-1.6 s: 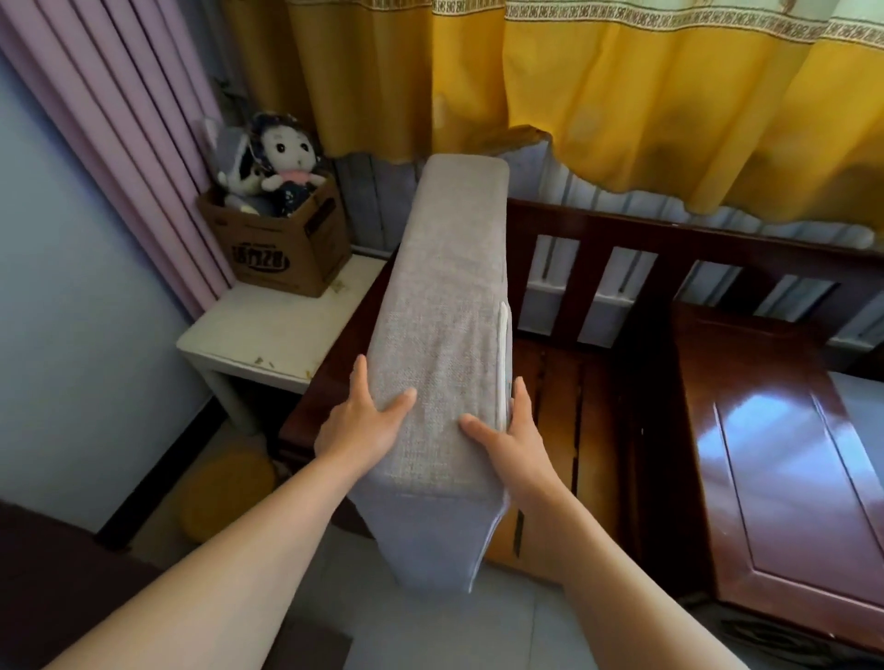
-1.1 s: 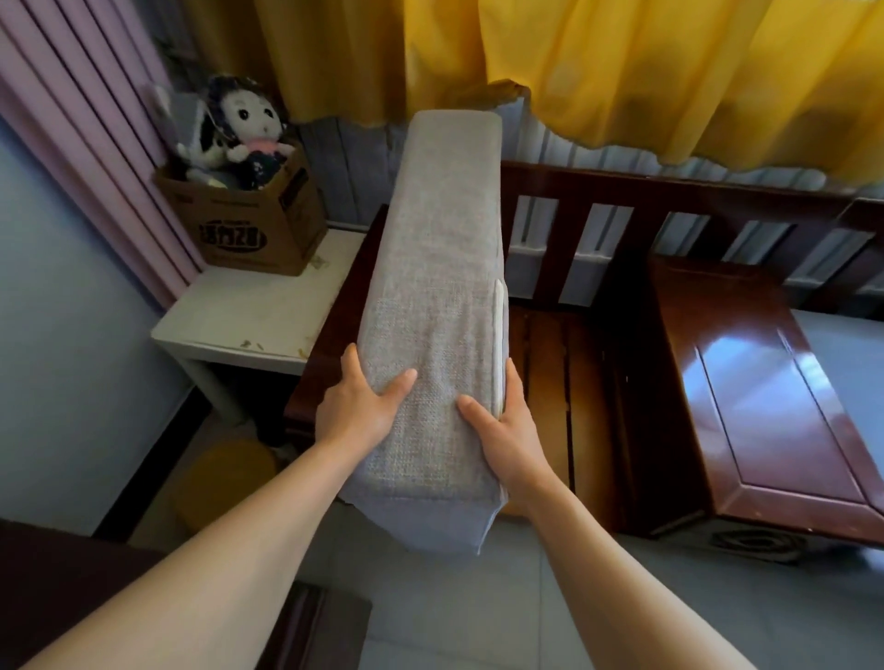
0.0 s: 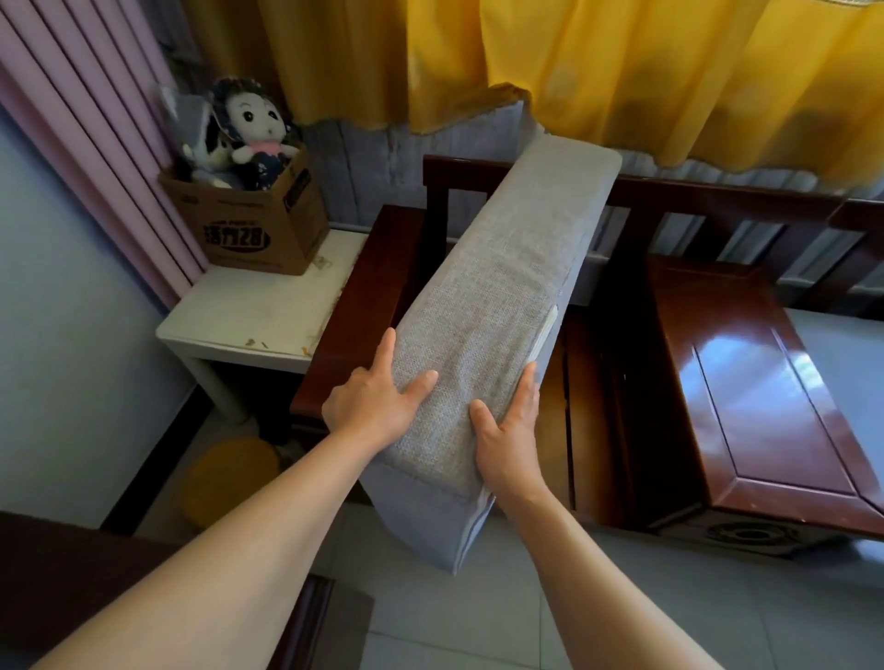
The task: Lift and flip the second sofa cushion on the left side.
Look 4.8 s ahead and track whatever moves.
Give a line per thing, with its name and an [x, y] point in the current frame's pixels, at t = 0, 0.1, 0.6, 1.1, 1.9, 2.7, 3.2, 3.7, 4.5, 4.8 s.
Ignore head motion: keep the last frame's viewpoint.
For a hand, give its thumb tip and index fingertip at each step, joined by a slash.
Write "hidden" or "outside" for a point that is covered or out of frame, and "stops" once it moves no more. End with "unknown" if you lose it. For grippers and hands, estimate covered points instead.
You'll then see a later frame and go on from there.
gray fabric sofa cushion: [483, 338] [489, 336] [497, 334] [408, 333] [347, 327] [362, 334] [391, 331] [407, 325] [389, 358] [389, 358]
left hand: [431, 365]/[384, 321] [451, 371]/[397, 326] [473, 377]/[407, 339] [368, 342]/[314, 328] [288, 341]/[264, 347] [352, 450]/[357, 373] [341, 430]/[365, 354] [349, 416]/[372, 338] [445, 278]/[447, 241] [451, 237]/[459, 210]
right hand: [472, 398]/[530, 357] [492, 396]/[544, 354] [520, 381]/[556, 333] [397, 379]/[451, 320] [295, 372]/[363, 325] [345, 494]/[383, 400] [373, 453]/[391, 375] [385, 439]/[395, 358] [453, 303]/[465, 266] [450, 262]/[470, 234]

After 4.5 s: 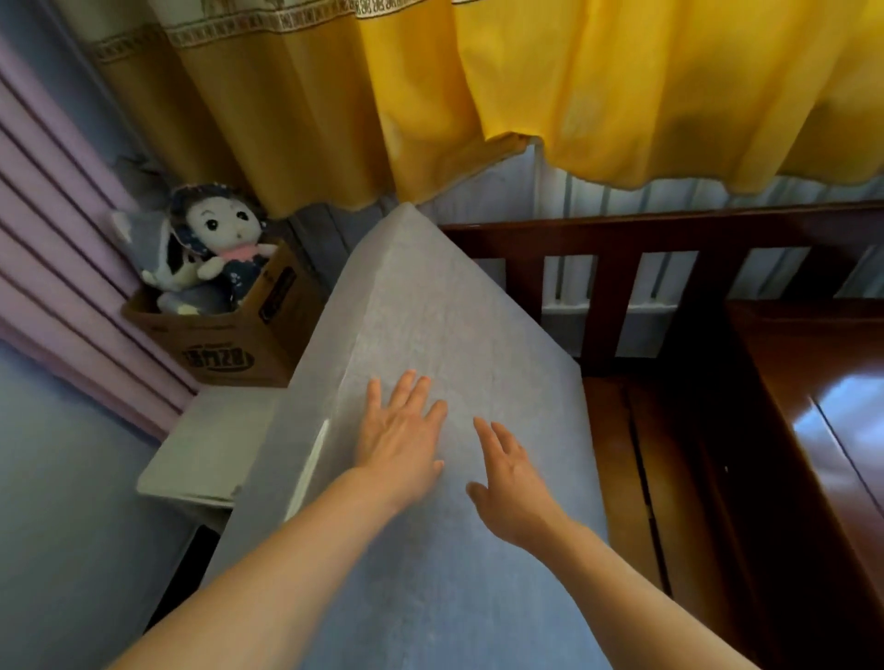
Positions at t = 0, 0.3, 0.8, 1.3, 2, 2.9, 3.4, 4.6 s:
left hand: [448, 444]/[446, 382] [457, 356]/[464, 313] [462, 210]/[466, 169] [485, 295]/[478, 264] [582, 364]/[583, 338] [605, 410]/[604, 382] [622, 375]/[632, 343] [449, 363]/[444, 318]
right hand: [466, 473]/[479, 408] [462, 385]/[484, 339] [533, 211]/[558, 192] [484, 313]/[495, 297] [587, 356]/[593, 349] [605, 414]/[620, 401] [646, 368]/[666, 355] [467, 368]/[478, 345]

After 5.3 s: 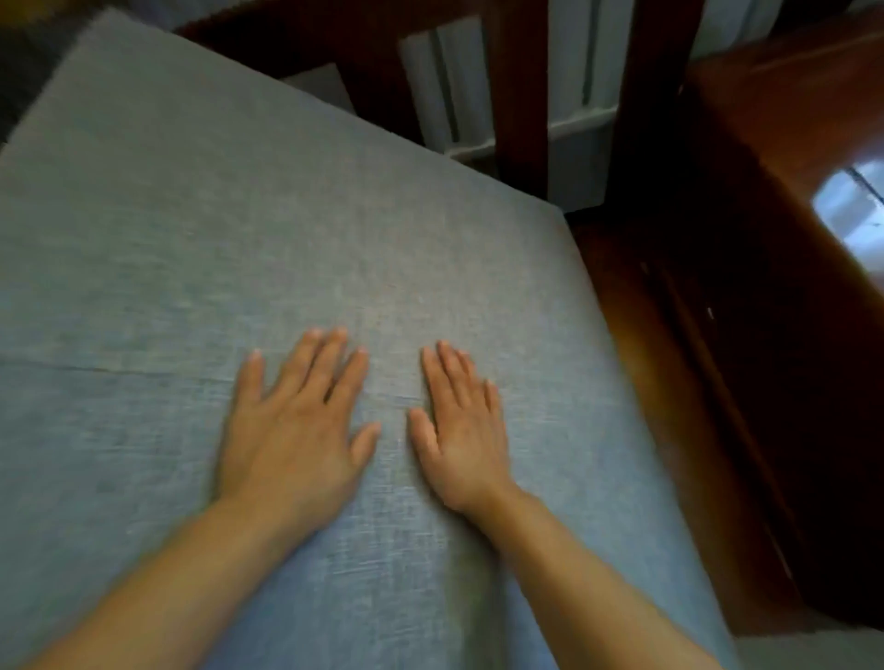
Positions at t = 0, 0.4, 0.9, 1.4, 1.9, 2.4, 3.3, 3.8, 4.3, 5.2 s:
gray fabric sofa cushion: [331, 380] [331, 380] [331, 380] [331, 380] [331, 380] [403, 385] [366, 359] [395, 370] [403, 361] [468, 350]
left hand: [379, 417]/[351, 363] [551, 414]/[529, 351] [680, 452]/[676, 370] [468, 588]/[407, 487] outside outside outside outside outside unknown
right hand: [406, 408]/[421, 345] [566, 414]/[581, 373] [796, 401]/[803, 357] [527, 543]/[548, 466] [170, 619]/[261, 470] outside outside outside outside unknown

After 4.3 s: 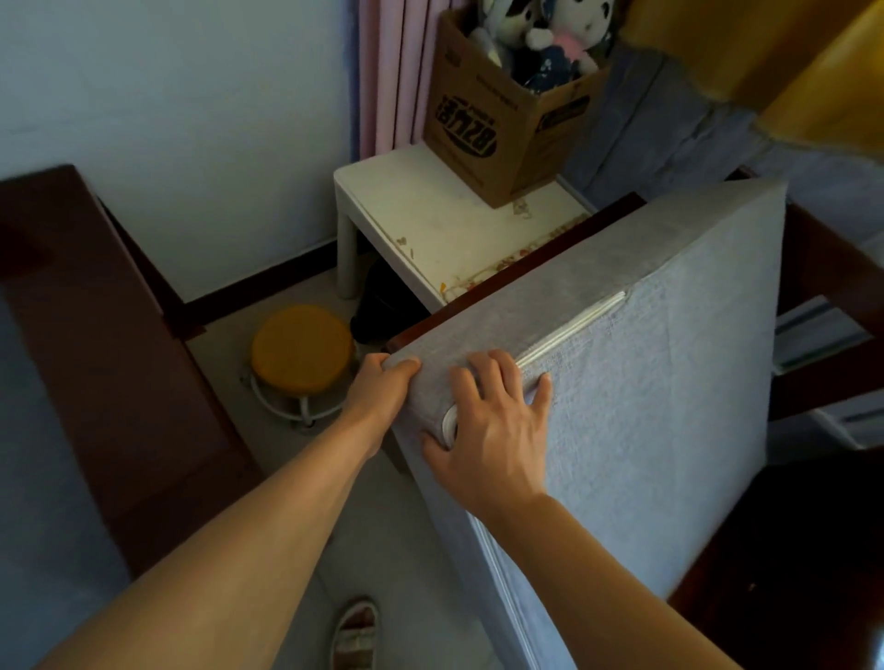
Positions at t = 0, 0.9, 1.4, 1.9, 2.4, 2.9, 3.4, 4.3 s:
gray fabric sofa cushion: [608, 401] [661, 447] [706, 457] [737, 476] [804, 509] [836, 535] [796, 527] [672, 493]
left hand: [415, 355]/[403, 359] [607, 623]/[538, 595] [720, 634]/[597, 580] outside/[730, 658] outside outside outside outside
right hand: [424, 435]/[455, 386] outside outside outside outside outside outside outside

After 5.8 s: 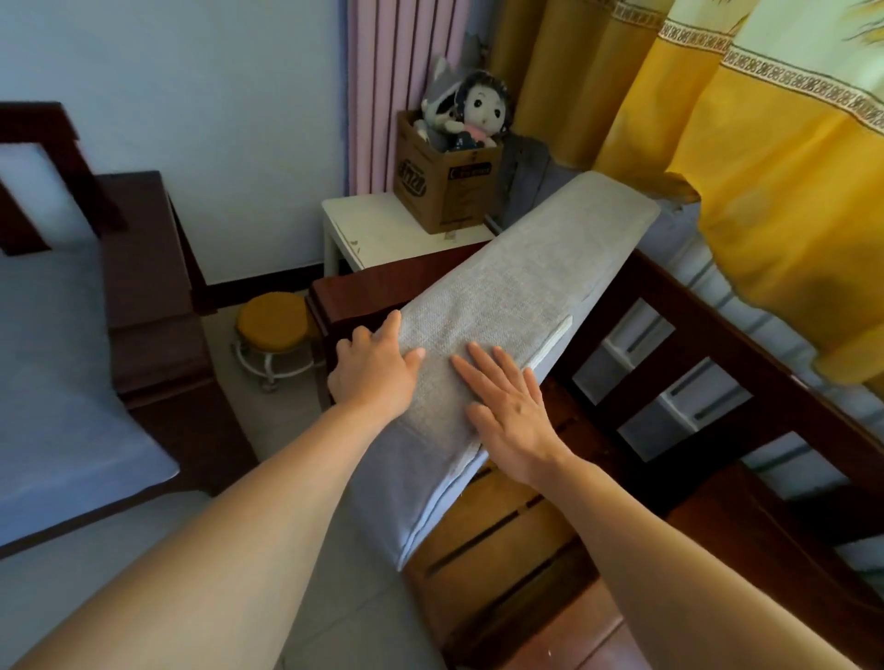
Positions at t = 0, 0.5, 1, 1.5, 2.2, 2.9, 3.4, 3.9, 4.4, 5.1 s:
gray fabric sofa cushion: [483, 338] [555, 366] [608, 402] [639, 408] [609, 377] [547, 327] [515, 308] [545, 300] [601, 337] [597, 388]
left hand: [418, 339]/[390, 304] [492, 386]/[431, 347] [540, 449]/[480, 386] [572, 479]/[502, 418] [542, 458]/[468, 413] [471, 361]/[423, 308] [437, 328]/[420, 277] [473, 419]/[485, 330] [495, 472]/[530, 389] [475, 497]/[525, 419]
right hand: [465, 395]/[452, 345] [530, 493]/[519, 375] [557, 534]/[573, 433] [578, 549]/[589, 449] [558, 518]/[562, 422] [485, 452]/[512, 351] [445, 397]/[475, 306] [504, 408]/[498, 309] [562, 417]/[544, 360] [561, 445]/[537, 396]

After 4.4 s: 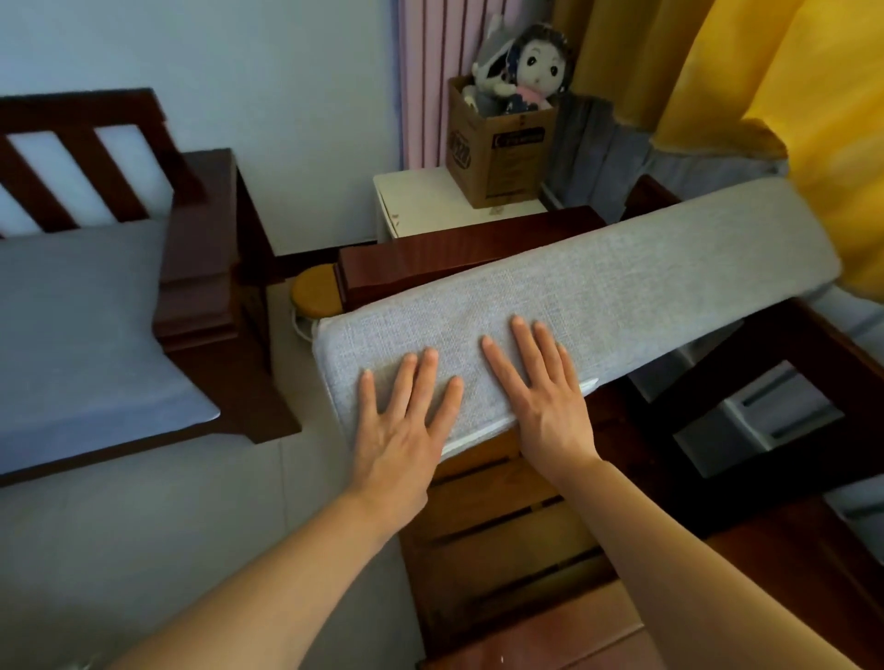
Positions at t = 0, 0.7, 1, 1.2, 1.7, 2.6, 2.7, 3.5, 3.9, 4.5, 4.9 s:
gray fabric sofa cushion: [566, 311] [572, 375] [569, 377] [569, 380] [573, 423] [541, 443] [540, 449] [541, 480] [531, 488] [539, 480] [495, 439]
left hand: [421, 450]/[455, 360] [416, 477]/[470, 399] [424, 477]/[472, 398] [434, 498]/[471, 406] [456, 474]/[423, 367] [424, 493]/[389, 413] [428, 503]/[396, 420] [438, 585]/[416, 508] [443, 604]/[421, 533] [449, 560]/[440, 502] [439, 499]/[455, 457]
right hand: [526, 405]/[492, 332] [533, 438]/[492, 376] [544, 446]/[492, 383] [546, 454]/[494, 391] [522, 499]/[502, 409] [509, 516]/[517, 433] [497, 536]/[521, 442] [485, 569]/[517, 490] [495, 581]/[521, 510] [496, 555]/[535, 505] [505, 517]/[547, 484]

